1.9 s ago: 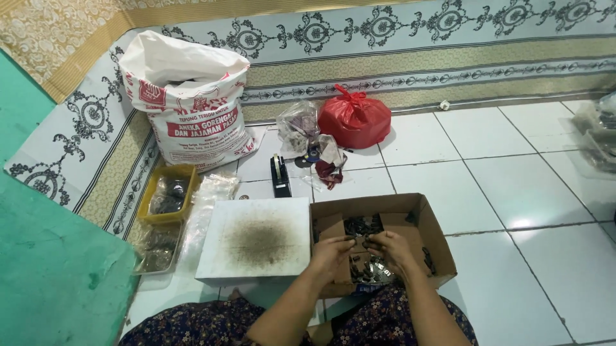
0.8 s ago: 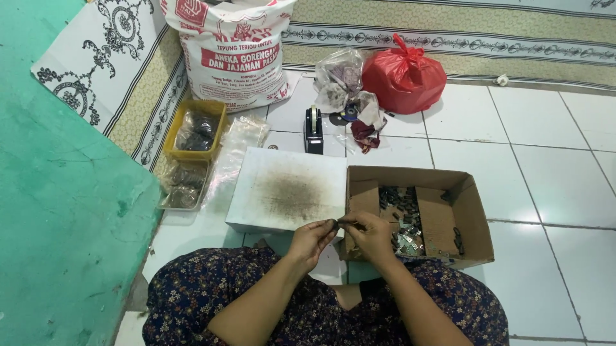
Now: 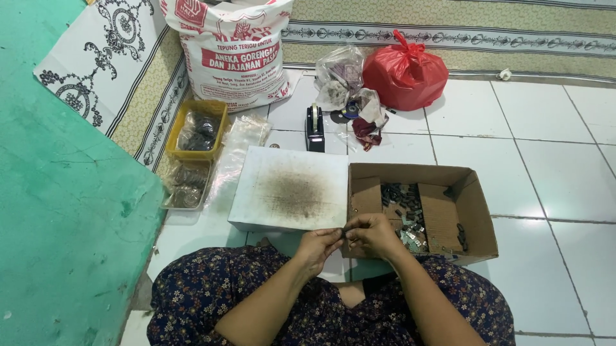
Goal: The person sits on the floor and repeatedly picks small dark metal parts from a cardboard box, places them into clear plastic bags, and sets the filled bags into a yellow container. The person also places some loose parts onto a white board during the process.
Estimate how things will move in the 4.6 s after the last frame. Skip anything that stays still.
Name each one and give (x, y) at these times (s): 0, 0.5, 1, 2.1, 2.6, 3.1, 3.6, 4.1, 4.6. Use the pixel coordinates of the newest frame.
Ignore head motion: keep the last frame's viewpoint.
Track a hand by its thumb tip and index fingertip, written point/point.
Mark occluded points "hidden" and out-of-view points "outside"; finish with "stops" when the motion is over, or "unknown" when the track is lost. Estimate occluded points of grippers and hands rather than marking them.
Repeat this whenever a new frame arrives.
small stack of dark metal clips: (344, 233) (338, 223) (316, 200) (303, 186) stops
left hand: (341, 231)/(340, 230) (337, 220)/(337, 220) (313, 196)/(314, 197) (302, 187)/(295, 177) (389, 231)/(391, 231) (389, 235)/(386, 237) (418, 228)/(417, 223) (413, 231)/(414, 227) (411, 234)/(408, 232)
right hand: (347, 235)/(344, 227) (342, 228)/(343, 220) (316, 203)/(319, 197) (345, 185)/(345, 172) (409, 234)/(408, 231) (401, 226)/(402, 230) (423, 225)/(424, 226) (417, 227)/(418, 225) (415, 228)/(415, 226)

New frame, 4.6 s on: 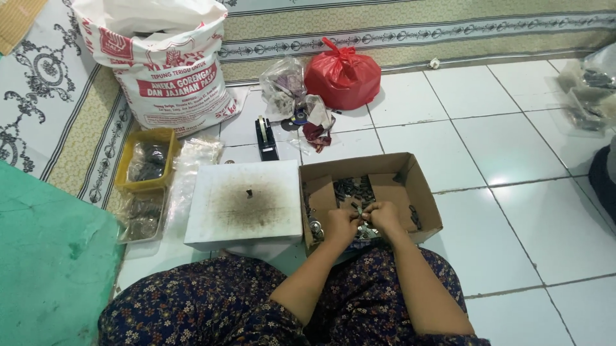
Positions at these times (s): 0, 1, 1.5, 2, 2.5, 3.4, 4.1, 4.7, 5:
small stack of dark metal clips: (359, 215) (348, 211) (346, 215) (348, 219) (292, 213) (248, 202) stops
left hand: (359, 221)/(357, 219) (348, 218)/(345, 212) (345, 219)/(344, 215) (347, 222)/(343, 218) (293, 218)/(288, 212) (236, 203)/(238, 199) (267, 202)/(268, 191) (340, 232)/(338, 234) (338, 231)/(338, 229)
right hand: (364, 215)/(364, 213) (353, 208)/(353, 204) (349, 213)/(348, 210) (349, 220)/(350, 217) (293, 215)/(294, 209) (252, 201)/(252, 195) (323, 190)/(324, 184) (348, 229)/(349, 228) (352, 223)/(355, 222)

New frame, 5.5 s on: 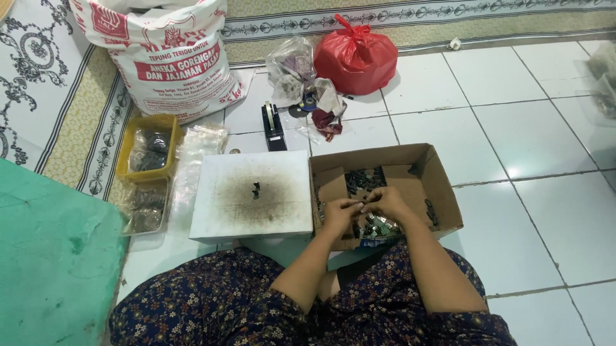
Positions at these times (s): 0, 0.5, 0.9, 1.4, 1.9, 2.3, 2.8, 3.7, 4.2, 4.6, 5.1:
small stack of dark metal clips: (363, 204) (365, 201) (364, 201) (303, 210) (301, 209) (304, 217) (304, 217) (300, 209) (257, 172) stops
left hand: (363, 205)/(359, 202) (370, 207)/(361, 203) (364, 206)/(359, 202) (303, 207)/(302, 205) (299, 210)/(301, 207) (301, 216)/(303, 214) (303, 214)/(302, 210) (297, 206)/(295, 203) (240, 172)/(238, 165) (250, 168)/(248, 161) (287, 170)/(282, 162)
right hand: (363, 211)/(366, 202) (366, 198)/(365, 197) (388, 195)/(389, 185) (336, 196)/(340, 184) (309, 206)/(304, 197) (310, 218)/(304, 211) (305, 221)/(307, 214) (298, 208)/(299, 203) (261, 171)/(261, 165) (265, 172)/(262, 168) (363, 170)/(361, 161)

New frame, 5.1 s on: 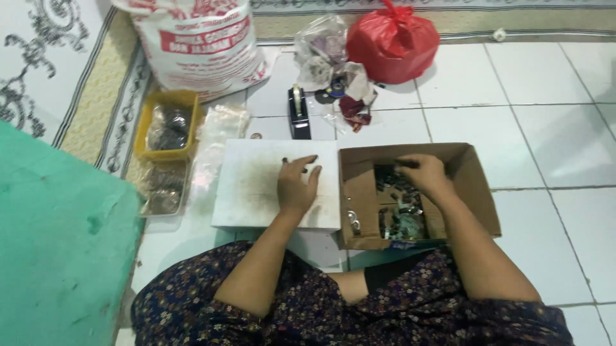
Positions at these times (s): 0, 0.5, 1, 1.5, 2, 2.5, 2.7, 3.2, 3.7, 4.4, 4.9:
small stack of dark metal clips: hidden hidden hidden hidden (394, 196) (405, 197) (406, 199) (379, 199) (380, 200) (384, 197) (371, 201)
left hand: (320, 167)/(316, 158) (389, 198)/(388, 195) (387, 189)/(386, 183) (384, 203)/(388, 206) (389, 202)/(387, 196) (407, 204)/(405, 197) (403, 206)/(405, 202) (377, 206)/(376, 199) (377, 205)/(377, 203) (377, 197)/(380, 198) (374, 201)/(373, 197)
right hand: (401, 173)/(398, 163) (407, 189)/(407, 181) (394, 187)/(395, 179) (399, 199)/(399, 203) (403, 204)/(404, 195) (406, 198)/(406, 194) (403, 198)/(403, 194) (405, 192)/(408, 186) (381, 199)/(380, 199) (385, 194)/(382, 197) (404, 187)/(401, 185)

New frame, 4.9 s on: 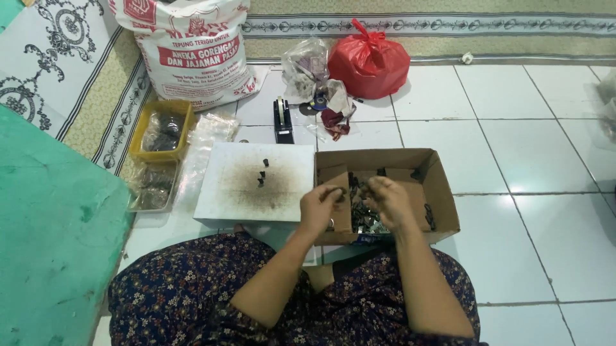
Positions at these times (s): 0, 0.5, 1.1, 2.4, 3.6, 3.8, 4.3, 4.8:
small stack of dark metal clips: (341, 194) (320, 203) (317, 204) (238, 177) (249, 183) stops
left hand: (344, 194)/(343, 190) (315, 203)/(318, 202) (316, 206)/(317, 204) (244, 182)/(242, 173) (334, 198)/(336, 193) (360, 206)/(363, 201) (358, 195)/(357, 182) (365, 186)/(364, 183)
right hand: (370, 181)/(368, 180) (332, 199)/(335, 187) (322, 204)/(321, 199) (269, 187)/(271, 181) (378, 193)/(376, 189) (369, 195)/(367, 193) (372, 188)/(373, 186) (370, 180)/(369, 177)

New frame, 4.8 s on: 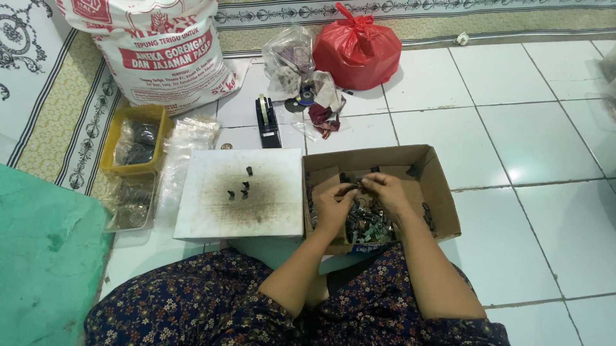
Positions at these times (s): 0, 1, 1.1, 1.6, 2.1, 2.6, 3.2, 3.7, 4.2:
small stack of dark metal clips: (358, 186) (295, 221) (297, 220) (295, 224) (278, 215) (235, 182) (227, 186) stops
left hand: (356, 191)/(354, 186) (297, 227)/(293, 219) (295, 228)/(292, 220) (291, 228)/(290, 222) (268, 222)/(269, 214) (212, 182)/(212, 173) (216, 177)/(211, 164) (325, 205)/(326, 195) (341, 211)/(341, 213)
right hand: (360, 182)/(360, 179) (304, 214)/(305, 207) (297, 216)/(299, 211) (293, 228)/(292, 224) (274, 217)/(279, 213) (235, 182)/(236, 177) (247, 178)/(243, 174) (366, 199)/(368, 196) (360, 208)/(359, 203)

